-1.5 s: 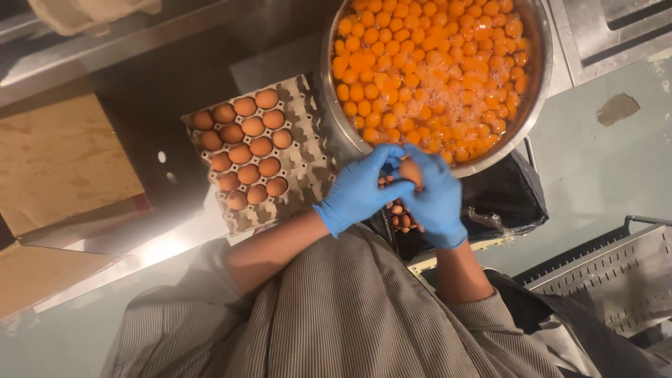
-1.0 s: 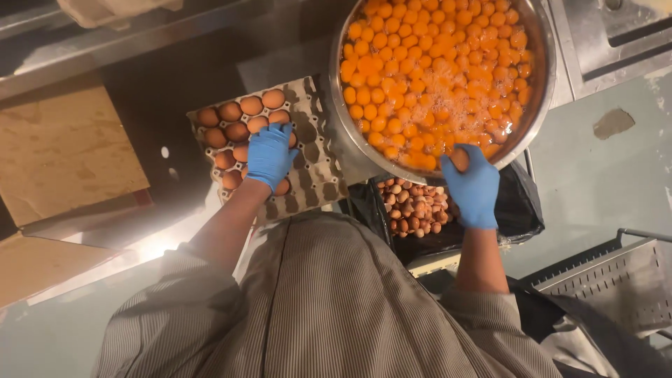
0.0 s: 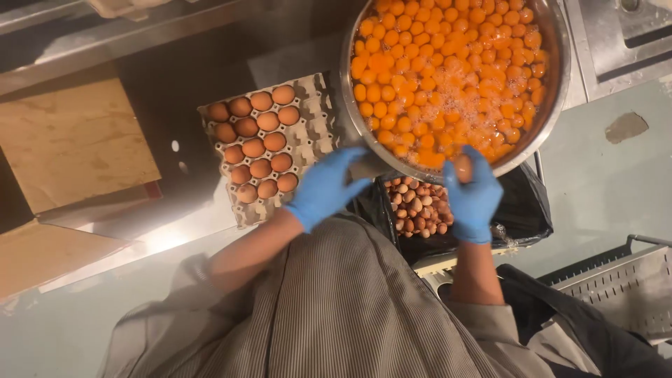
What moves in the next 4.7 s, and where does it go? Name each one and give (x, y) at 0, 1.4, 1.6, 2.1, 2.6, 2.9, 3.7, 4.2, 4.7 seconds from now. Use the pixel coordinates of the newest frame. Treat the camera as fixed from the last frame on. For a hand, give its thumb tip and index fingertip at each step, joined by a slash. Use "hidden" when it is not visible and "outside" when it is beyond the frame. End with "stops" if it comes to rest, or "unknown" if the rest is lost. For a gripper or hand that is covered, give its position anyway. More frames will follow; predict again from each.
brown egg: (287, 182) (469, 178) (489, 178) (525, 178) hidden hidden hidden hidden hidden
brown egg: (281, 162) (281, 162) (281, 162) (285, 164) (421, 186) (483, 190) hidden hidden hidden
brown egg: (267, 188) (267, 188) (267, 188) (267, 188) (267, 188) (289, 186) (363, 180) (488, 186) (530, 171)
brown egg: (247, 193) (247, 193) (247, 193) (247, 193) (247, 193) (247, 193) (247, 193) (258, 199) (264, 203)
left hand: (366, 182)/(360, 153) (330, 182)/(322, 155) (290, 188)/(279, 165) (290, 173)/(281, 154) (397, 199)/(390, 159) (290, 194)/(277, 181) (358, 191)/(357, 163) (275, 190)/(255, 194) (275, 206)/(255, 209)
right hand: (440, 167)/(458, 149) (455, 175)/(477, 163) (472, 175)/(495, 168) (499, 171)/(520, 162) (415, 193)/(417, 166) (465, 180)/(485, 170) (437, 207)/(466, 174) (473, 181)/(489, 171) (512, 165)/(527, 156)

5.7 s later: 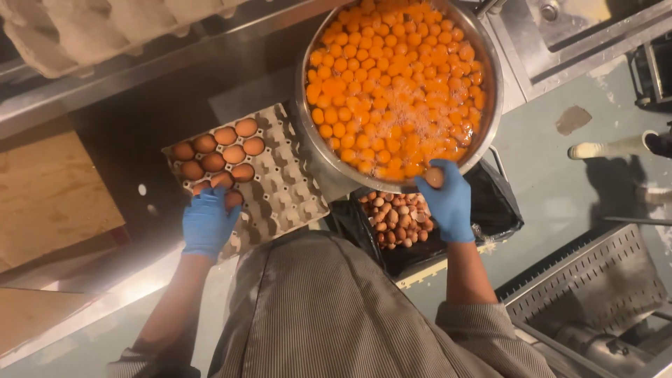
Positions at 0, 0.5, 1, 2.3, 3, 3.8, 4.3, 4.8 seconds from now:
brown egg: (434, 177) (464, 151) hidden hidden hidden hidden hidden hidden
brown egg: (232, 198) (233, 194) (360, 180) (447, 210) hidden hidden hidden hidden
brown egg: (243, 172) (243, 172) (243, 172) (252, 175) (444, 162) hidden hidden hidden
brown egg: (222, 181) (222, 181) (222, 181) hidden hidden (375, 191) (455, 166) (448, 160)
brown egg: (196, 208) (196, 208) (196, 208) (196, 208) (196, 208) (196, 208) (212, 213) (223, 215)
left hand: (240, 205)/(224, 193) (238, 205)/(223, 184) (360, 195)/(350, 167) (261, 185)/(243, 165) (251, 173)/(248, 164) (376, 202)/(370, 166) (229, 201)/(205, 199) (224, 202)/(202, 209)
right hand: (417, 174)/(433, 160) (443, 148)/(461, 136) (398, 199)/(415, 154) (439, 192)/(469, 161) (425, 165)/(442, 152) (369, 206)/(380, 161) (441, 165)/(450, 156) (433, 158)/(450, 144)

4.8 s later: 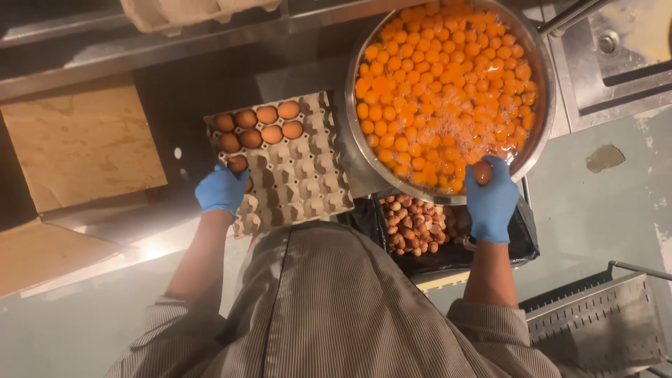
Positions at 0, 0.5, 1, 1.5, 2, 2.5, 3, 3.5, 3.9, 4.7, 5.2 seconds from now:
brown egg: (482, 171) (502, 194) hidden hidden hidden hidden hidden hidden hidden hidden hidden
brown egg: (245, 184) (240, 168) (422, 180) (474, 162) (464, 214) hidden hidden hidden hidden hidden hidden
brown egg: (237, 163) (237, 163) (237, 163) (234, 160) (271, 150) (454, 182) (483, 145) hidden hidden hidden hidden
brown egg: (292, 129) (292, 129) (292, 129) (292, 129) (292, 129) (292, 129) (338, 138) (392, 148) (466, 187) (506, 206) hidden
brown egg: (288, 109) (288, 109) (288, 109) (288, 109) (288, 109) (288, 109) (288, 109) (288, 109) (288, 109) (310, 98) (466, 181)
left hand: (247, 171)/(223, 174) (249, 172)/(238, 159) (376, 184)/(371, 155) (243, 159)/(232, 167) (274, 158)/(263, 154) (352, 153)/(342, 147) (294, 121)/(290, 122) (390, 162)/(395, 131) (341, 119)/(333, 86) (317, 111)/(312, 90) (365, 148)/(360, 123)
right hand: (466, 167)/(486, 156) (481, 189)/(509, 177) (407, 180)/(421, 160) (467, 157)/(480, 152) (479, 218)/(505, 197) (439, 178)/(457, 165) (472, 143)/(487, 141) (434, 191)/(467, 154) (453, 181)/(468, 172) (485, 202)/(522, 184) (449, 179)/(470, 166)

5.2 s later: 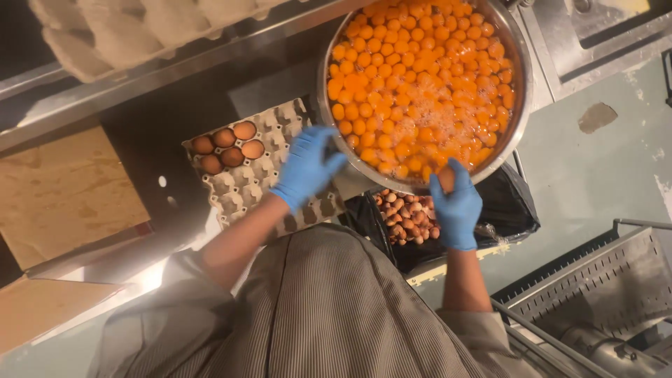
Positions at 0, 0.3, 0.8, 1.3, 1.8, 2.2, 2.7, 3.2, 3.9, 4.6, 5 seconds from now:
brown egg: (446, 178) (455, 174) (500, 185) hidden hidden hidden hidden hidden hidden hidden hidden
brown egg: (252, 149) (262, 149) (260, 138) (435, 182) (467, 162) (503, 183) hidden hidden hidden hidden hidden
brown egg: (245, 130) (245, 130) (245, 130) (245, 130) (251, 128) (251, 131) (438, 188) (462, 172) hidden hidden hidden
brown egg: (232, 156) (232, 156) (232, 156) (232, 156) (232, 156) (232, 156) (232, 156) (240, 160) (370, 191) (468, 176) (485, 160)
left hand: (342, 158)/(333, 134) (256, 154)/(255, 141) (271, 149)/(259, 131) (373, 168)/(369, 137) (252, 142)/(247, 124) (258, 141)/(246, 121) (362, 189)/(355, 168) (230, 161)/(229, 157) (373, 206)/(366, 181) (232, 152)/(229, 139) (234, 155)/(223, 137)
right hand: (429, 178)/(448, 162) (443, 168)/(460, 159) (486, 177)/(506, 169) (411, 183)/(429, 162) (449, 159)/(467, 151) (480, 176)/(503, 168) (420, 182)/(433, 170) (446, 165)/(468, 155) (400, 212)/(418, 174) (451, 172)/(471, 164) (465, 158)/(483, 148)

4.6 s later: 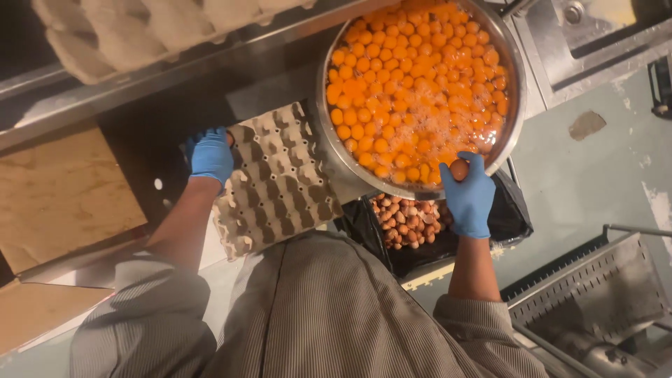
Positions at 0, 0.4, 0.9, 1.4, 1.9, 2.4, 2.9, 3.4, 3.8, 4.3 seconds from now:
brown egg: (459, 169) (474, 152) (517, 156) hidden hidden hidden hidden hidden hidden hidden
brown egg: (226, 138) (218, 134) (245, 145) (398, 185) (456, 154) (526, 178) hidden hidden hidden hidden
brown egg: (199, 154) (199, 154) (199, 154) (199, 154) (205, 162) (199, 154) (399, 177) (454, 154) (505, 161) hidden
brown egg: (193, 137) (193, 137) (193, 137) (193, 137) (193, 137) (193, 137) (193, 137) (197, 138) (200, 139) (380, 185)
left hand: (223, 145)/(220, 131) (223, 147)/(212, 128) (254, 155)/(240, 134) (360, 194)/(357, 159) (204, 165)/(206, 150) (208, 163)/(195, 150) (366, 187)/(356, 154) (203, 146)/(206, 128) (206, 148)/(195, 129) (387, 194)/(386, 150)
right hand: (441, 164)/(461, 156) (455, 150)/(473, 141) (491, 157)/(514, 153) (395, 188)/(400, 168) (445, 145)/(458, 134) (499, 172)/(516, 161) (384, 185)/(390, 160) (441, 149)/(456, 141) (483, 164)/(499, 156) (373, 204)/(382, 158)

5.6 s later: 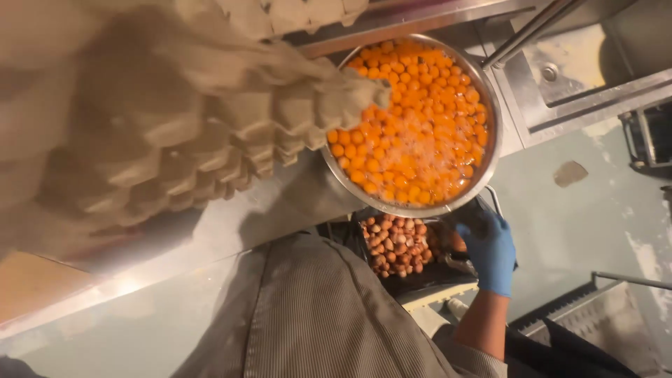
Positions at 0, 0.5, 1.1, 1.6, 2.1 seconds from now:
cardboard egg tray: (178, 121) outside outside outside outside
left hand: (80, 262)/(117, 223) (249, 193)/(264, 128) (26, 266)/outside (45, 344)/(31, 317) (27, 358)/(17, 329)

